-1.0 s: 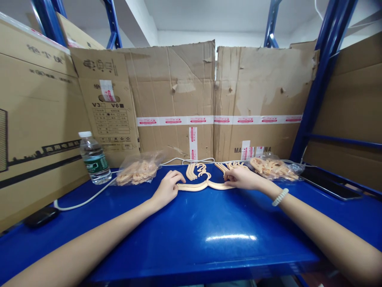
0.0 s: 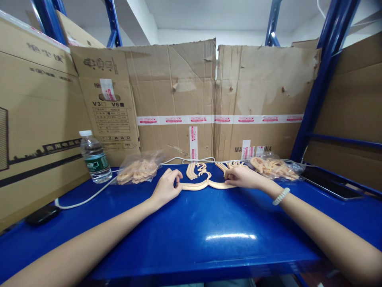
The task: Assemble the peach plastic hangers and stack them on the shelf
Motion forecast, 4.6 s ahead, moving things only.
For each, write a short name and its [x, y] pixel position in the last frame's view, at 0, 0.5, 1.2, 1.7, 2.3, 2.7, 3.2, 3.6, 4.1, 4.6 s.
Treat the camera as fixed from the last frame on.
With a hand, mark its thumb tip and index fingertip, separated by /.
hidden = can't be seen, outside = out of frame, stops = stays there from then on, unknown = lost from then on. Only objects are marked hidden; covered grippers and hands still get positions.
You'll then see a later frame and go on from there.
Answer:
left hand: [176, 184]/[181, 180] [174, 184]/[178, 182] [174, 186]/[178, 185] [184, 187]/[188, 185] [187, 187]/[190, 187] [181, 184]/[181, 186] [184, 175]/[179, 178] [191, 168]/[188, 169] [189, 176]/[189, 174] [188, 177]/[188, 176]
right hand: [228, 182]/[228, 182] [232, 184]/[228, 179] [230, 183]/[231, 182] [229, 184]/[228, 180] [230, 185]/[229, 183] [230, 179]/[228, 178] [220, 171]/[219, 171] [201, 165]/[202, 163] [195, 167]/[195, 164] [199, 162]/[200, 160]

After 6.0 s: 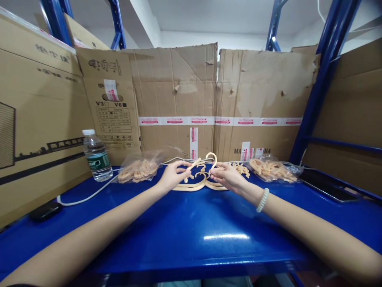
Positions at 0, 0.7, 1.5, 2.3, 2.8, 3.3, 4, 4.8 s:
peach plastic hanger arm: [191, 167] [186, 182] [186, 184] [189, 182] [190, 184] [189, 182] [185, 183] [186, 180]
peach plastic hanger hook: [213, 159] [205, 173] [208, 174] [205, 177] [202, 178] [206, 179] [197, 179] [193, 183]
peach plastic hanger arm: [220, 168] [220, 168] [220, 168] [220, 168] [220, 168] [221, 167] [211, 158] [208, 172]
left hand: [192, 172]/[192, 166] [200, 187]/[193, 186] [204, 191]/[194, 192] [207, 193]/[197, 185] [209, 194]/[198, 192] [208, 194]/[203, 191] [208, 192]/[200, 185] [207, 195]/[195, 187]
right hand: [208, 173]/[212, 167] [202, 186]/[204, 187] [201, 190]/[208, 187] [200, 190]/[203, 190] [223, 171]/[222, 172] [221, 171]/[221, 173] [215, 171]/[216, 159] [204, 190]/[203, 184]

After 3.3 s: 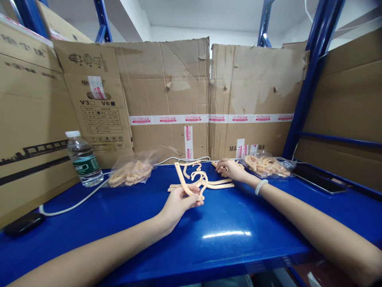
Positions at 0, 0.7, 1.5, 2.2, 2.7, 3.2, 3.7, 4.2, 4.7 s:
peach plastic hanger arm: [184, 184] [179, 186] [181, 182] [180, 181] [168, 167] [184, 184] [187, 195] [187, 191] [187, 191]
peach plastic hanger hook: [202, 179] [193, 181] [189, 185] [191, 173] [187, 156] [200, 168] [200, 180] [201, 176] [201, 176]
peach plastic hanger arm: [217, 166] [207, 157] [204, 173] [208, 172] [207, 171] [216, 182] [216, 193] [216, 189] [216, 188]
left hand: [205, 195]/[199, 191] [205, 193]/[196, 186] [203, 196]/[191, 187] [200, 191]/[188, 185] [185, 172]/[178, 170] [173, 181]/[171, 180] [174, 191]/[173, 192] [174, 188]/[175, 189] [176, 189]/[177, 190]
right hand: [218, 170]/[217, 172] [212, 171]/[212, 158] [201, 191]/[199, 184] [200, 191]/[200, 183] [212, 172]/[214, 167] [226, 180]/[226, 178] [228, 191]/[227, 190] [228, 188]/[221, 180] [229, 189]/[222, 182]

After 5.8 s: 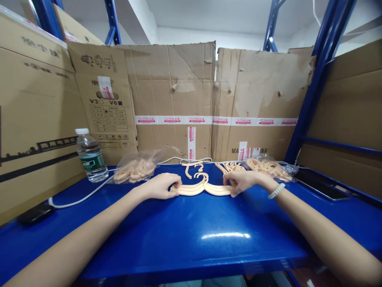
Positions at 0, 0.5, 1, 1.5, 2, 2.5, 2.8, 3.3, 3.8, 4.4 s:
peach plastic hanger arm: [190, 164] [190, 164] [190, 164] [190, 164] [190, 164] [190, 164] [190, 164] [193, 163] [194, 162] [192, 179]
peach plastic hanger hook: [201, 167] [201, 167] [201, 167] [201, 167] [201, 167] [201, 167] [201, 167] [200, 166] [200, 165] [202, 176]
left hand: [176, 191]/[179, 189] [177, 191]/[176, 188] [175, 183]/[177, 183] [176, 179]/[179, 179] [173, 179]/[177, 179] [175, 181]/[179, 180] [185, 171]/[187, 170] [195, 164]/[194, 160] [197, 162]/[195, 159] [199, 184]/[195, 179]
right hand: [233, 198]/[226, 188] [225, 176]/[227, 175] [226, 164]/[230, 167] [223, 169]/[225, 171] [225, 171]/[227, 173] [224, 168]/[227, 171] [215, 168]/[212, 167] [197, 170]/[197, 168] [197, 167]/[199, 167] [211, 176]/[206, 174]

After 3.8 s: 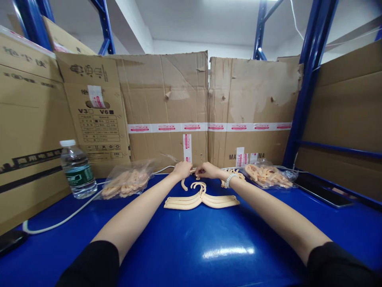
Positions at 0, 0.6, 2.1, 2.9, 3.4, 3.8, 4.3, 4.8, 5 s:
peach plastic hanger arm: [191, 171] [188, 193] [185, 211] [184, 212] [185, 212] [185, 212] [186, 204] stops
peach plastic hanger hook: [198, 174] [199, 190] [205, 193] [209, 194] [210, 196] [210, 197] [209, 192] [207, 196] [202, 196]
left hand: [194, 171]/[193, 167] [196, 198]/[192, 192] [199, 211]/[191, 213] [200, 213]/[193, 218] [200, 213]/[193, 218] [201, 215]/[194, 219] [198, 205]/[187, 196] [205, 216]/[195, 200] [206, 219]/[198, 206]
right hand: [195, 176]/[196, 176] [208, 188]/[204, 186] [206, 207]/[208, 209] [205, 207]/[210, 209] [205, 210]/[210, 211] [205, 212]/[212, 212] [203, 209]/[207, 207] [202, 215]/[203, 212] [205, 202]/[204, 205]

